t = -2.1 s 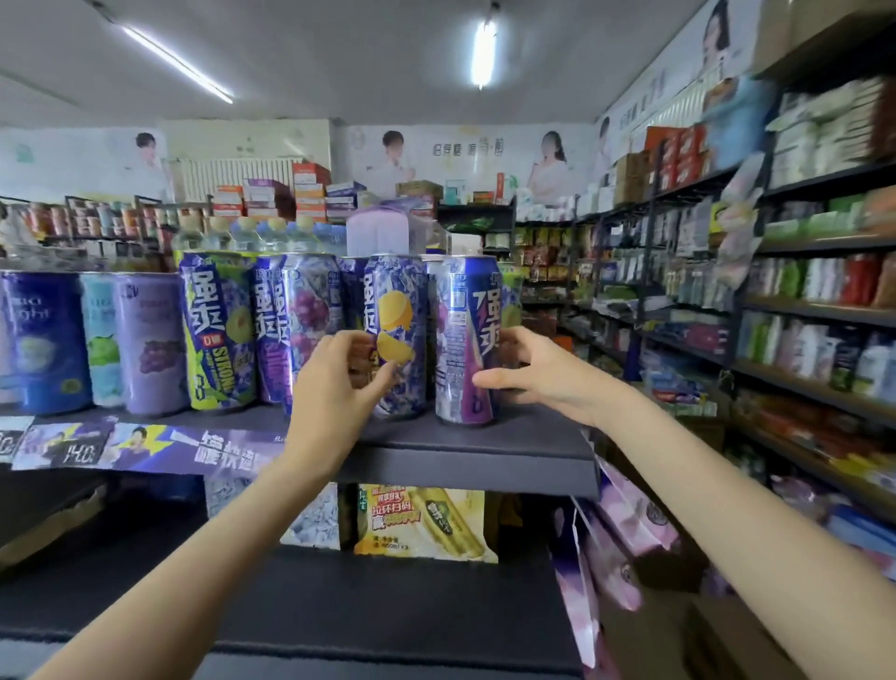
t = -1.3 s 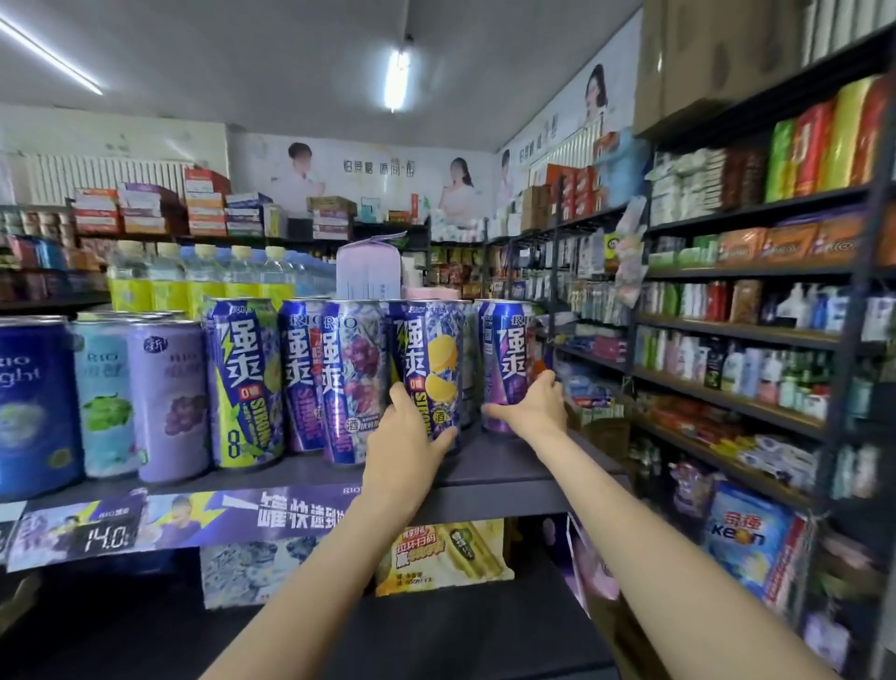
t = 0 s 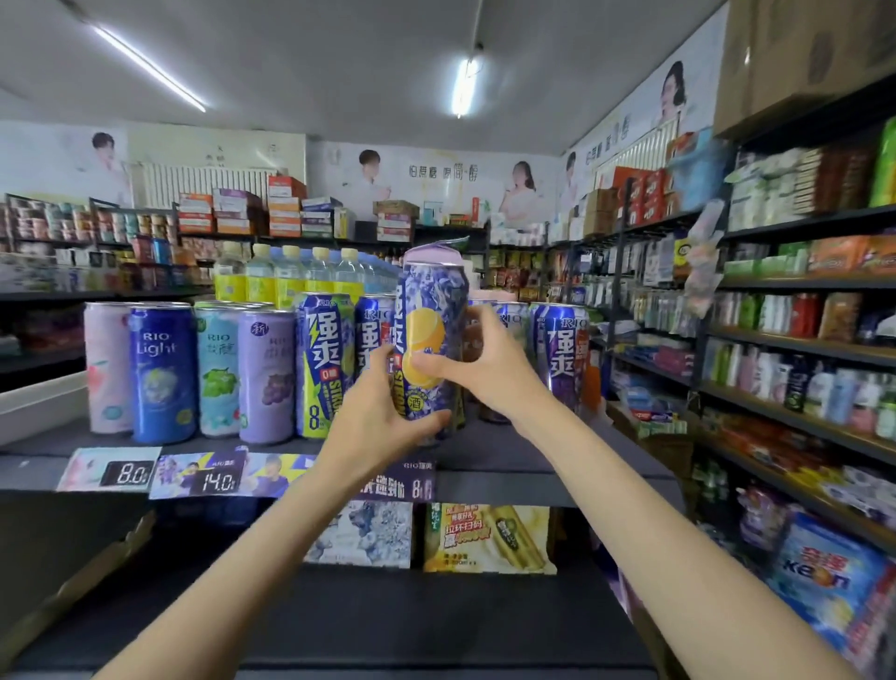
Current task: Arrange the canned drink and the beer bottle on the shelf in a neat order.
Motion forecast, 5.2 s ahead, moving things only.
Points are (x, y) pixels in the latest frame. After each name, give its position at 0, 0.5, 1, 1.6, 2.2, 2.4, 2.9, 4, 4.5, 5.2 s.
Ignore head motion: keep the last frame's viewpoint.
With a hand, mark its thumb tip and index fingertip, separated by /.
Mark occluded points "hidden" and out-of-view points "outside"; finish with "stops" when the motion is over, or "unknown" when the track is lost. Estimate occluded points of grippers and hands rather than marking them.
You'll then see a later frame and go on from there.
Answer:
blue and yellow lemon Strong can: (430, 344) (361, 373) (361, 370) (358, 368) (355, 367) (357, 368) stops
yellow Strong can with green fruit: (512, 344) (512, 344) (512, 344) (490, 357) (495, 358) (498, 358) (515, 370) (372, 376) (369, 381) (473, 349)
blue Strong can with pink fruit: hidden hidden hidden hidden hidden hidden (477, 353) (484, 347) (495, 350) (529, 355)
left hand: (446, 408)/(395, 337) (391, 424)/(335, 372) (386, 430)/(321, 386) (385, 426)/(328, 383) (385, 425)/(326, 381) (384, 425)/(327, 381) (383, 389)/(360, 360) (390, 336)/(329, 289) (393, 338)/(333, 289) (507, 328)/(456, 269)
right hand: (411, 354)/(445, 314) (502, 369)/(523, 359) (486, 367)/(515, 301) (477, 383)/(516, 347) (469, 391)/(507, 367) (471, 392)/(512, 366) (485, 414)/(524, 385) (466, 368)/(506, 347) (478, 378)/(515, 358) (546, 387)/(548, 353)

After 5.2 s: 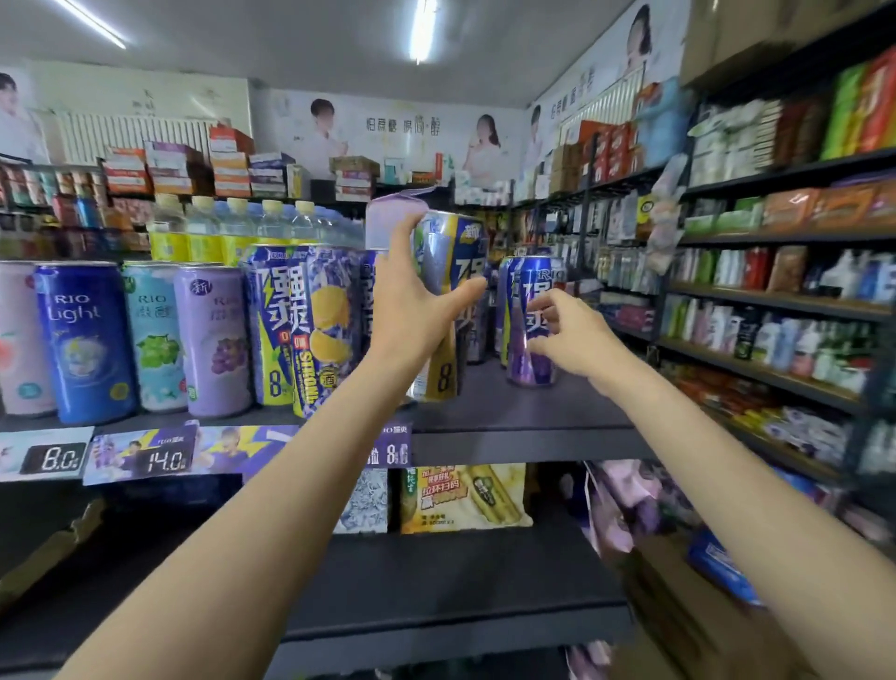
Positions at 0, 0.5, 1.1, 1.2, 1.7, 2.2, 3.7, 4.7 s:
yellow Strong can with green fruit: (447, 306) (474, 326) (473, 318) (472, 317) (468, 316) (466, 307) stops
blue and yellow lemon Strong can: (432, 318) (432, 318) (432, 318) (432, 318) (432, 318) (432, 318) (476, 321) (486, 322)
blue grape Strong can: (370, 301) (370, 301) (370, 301) (370, 301) (370, 301) (370, 301) (370, 301) (389, 331)
left hand: (486, 276)/(428, 212) (506, 318)/(453, 275) (500, 360)/(453, 336) (498, 359)/(452, 338) (488, 356)/(440, 330) (393, 353)/(391, 327) (358, 361)/(284, 310) (358, 359)/(285, 303)
right hand: (526, 340)/(526, 305) (521, 348)/(561, 311) (522, 362)/(551, 334) (522, 362)/(550, 333) (521, 361)/(549, 333) (455, 337)/(478, 313) (459, 339)/(500, 323) (365, 373)/(412, 315)

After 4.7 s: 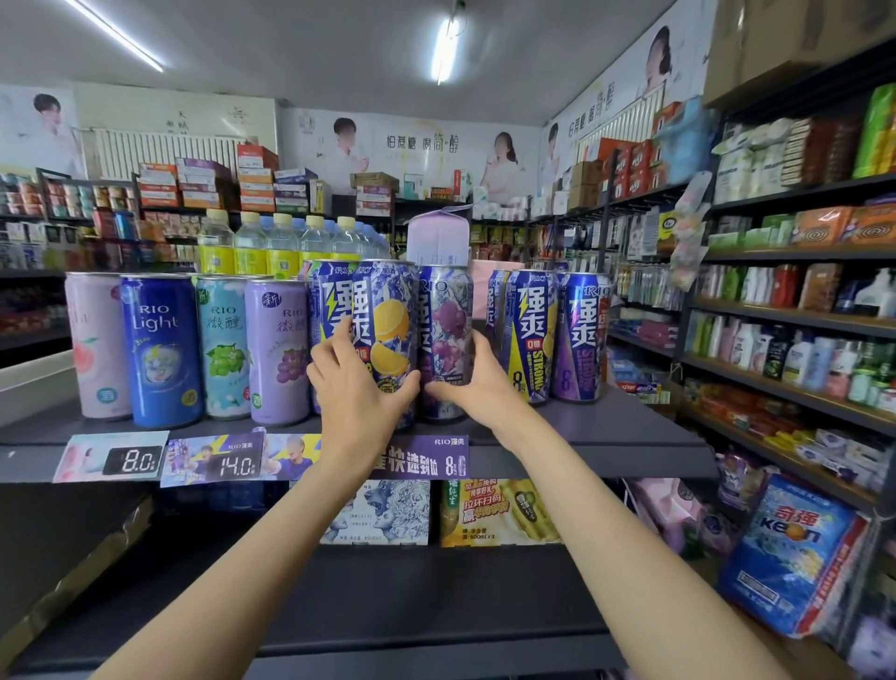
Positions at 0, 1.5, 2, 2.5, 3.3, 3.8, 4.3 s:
blue grape Strong can: (445, 344) (455, 326) (454, 326) (460, 317) (455, 311) hidden hidden
right hand: (419, 384)/(461, 328) (432, 372)/(477, 349) (433, 364)/(481, 345) (439, 356)/(485, 336) (391, 373)/(397, 344) (432, 366)/(457, 348) (429, 362)/(483, 341)

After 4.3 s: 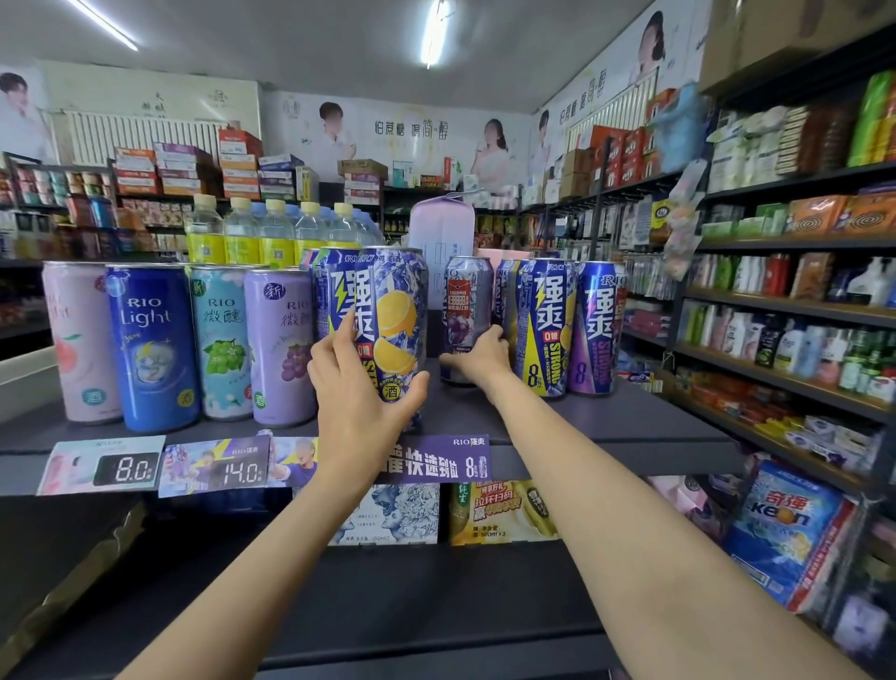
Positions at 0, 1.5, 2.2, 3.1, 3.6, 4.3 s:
blue and yellow lemon Strong can: (388, 338) (391, 339) (471, 329) (485, 327) stops
left hand: (420, 373)/(348, 312) (418, 373)/(350, 313) (492, 393)/(447, 359) (508, 379)/(458, 353) (516, 377)/(458, 349) (329, 350)/(280, 284)
right hand: (437, 356)/(492, 334) (491, 378)/(504, 347) (529, 382)/(566, 361) (529, 380)/(564, 360) (539, 377)/(569, 356) (386, 330)/(424, 319)

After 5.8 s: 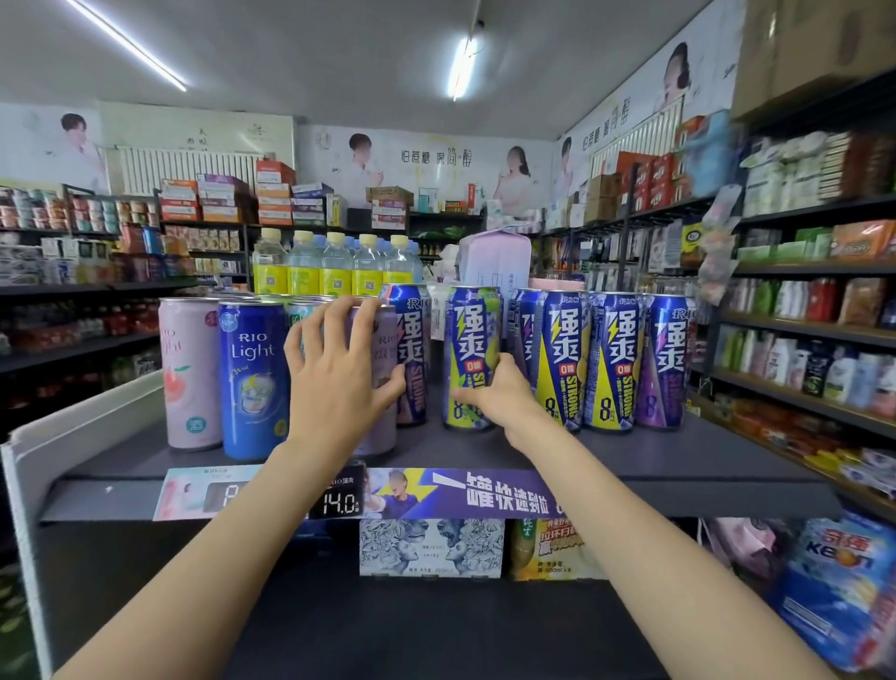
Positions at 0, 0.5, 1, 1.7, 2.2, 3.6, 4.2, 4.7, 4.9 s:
blue and pink peach Strong can: (407, 353) (407, 353) (407, 353) (416, 357) (486, 362) (491, 360) stops
left hand: (394, 361)/(368, 302) (395, 361)/(368, 304) (395, 362)/(367, 302) (395, 362)/(365, 304) (399, 362)/(372, 304) (505, 425)/(463, 357) (570, 378)/(534, 327) (579, 412)/(522, 359) (578, 417)/(528, 374)
right hand: (448, 392)/(478, 367) (455, 377)/(495, 356) (470, 378)/(505, 358) (395, 379)/(426, 351) (465, 386)/(500, 363) (573, 378)/(596, 381) (645, 378)/(670, 372) (641, 407)/(676, 381) (641, 410)/(676, 382)

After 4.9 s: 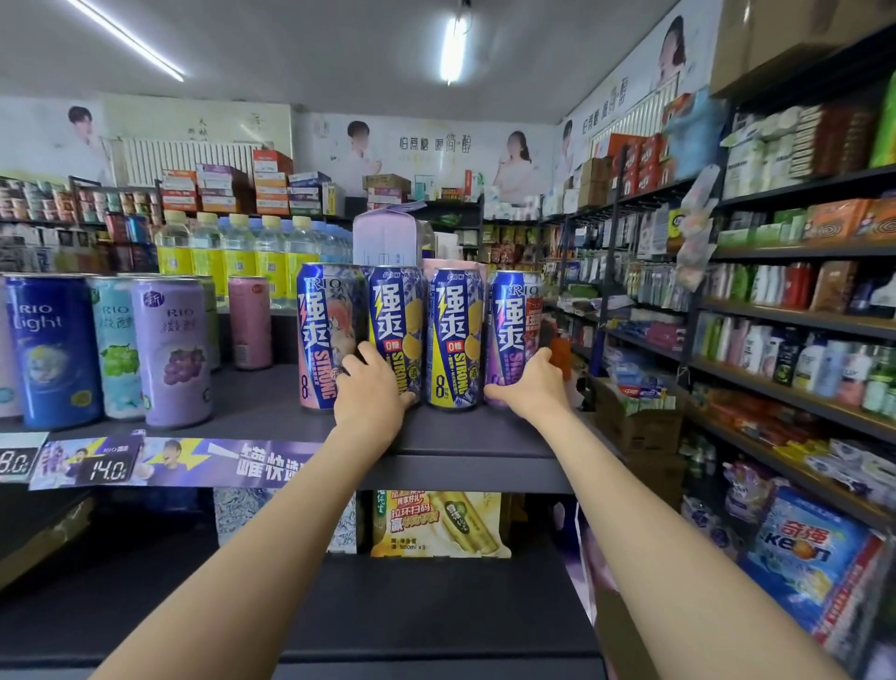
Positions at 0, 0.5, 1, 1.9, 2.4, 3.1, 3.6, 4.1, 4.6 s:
lilac grape RIO can: (172, 352) (172, 352) (172, 352) (249, 330) (202, 326) hidden hidden hidden hidden
turquoise green-grape RIO can: (119, 348) (119, 348) (119, 348) (119, 348) (119, 348) (207, 339) (150, 331) stops
dark blue RIO Light can: (55, 352) (55, 352) (55, 352) (55, 352) (55, 352) (55, 352) (55, 352) (95, 353) (227, 346)
pale pink peach RIO Light can: (8, 348) (8, 348) (8, 348) (8, 348) (8, 348) (8, 348) (8, 348) (20, 346) (77, 350)
left hand: (415, 394)/(366, 350) (354, 360)/(335, 340) (59, 348)/(32, 310) (42, 307)/(47, 275) (33, 313)/(42, 269) (55, 337)/(10, 263) outside (47, 379)/(19, 339) (96, 387)/(85, 351)
right hand: (483, 388)/(529, 360) (490, 356)/(523, 323) (166, 379)/(231, 333) (219, 347)/(270, 333) (187, 338)/(201, 330) (193, 369)/(244, 343) (155, 321)/(193, 304) (40, 374)/(114, 341) (184, 365)/(248, 335)

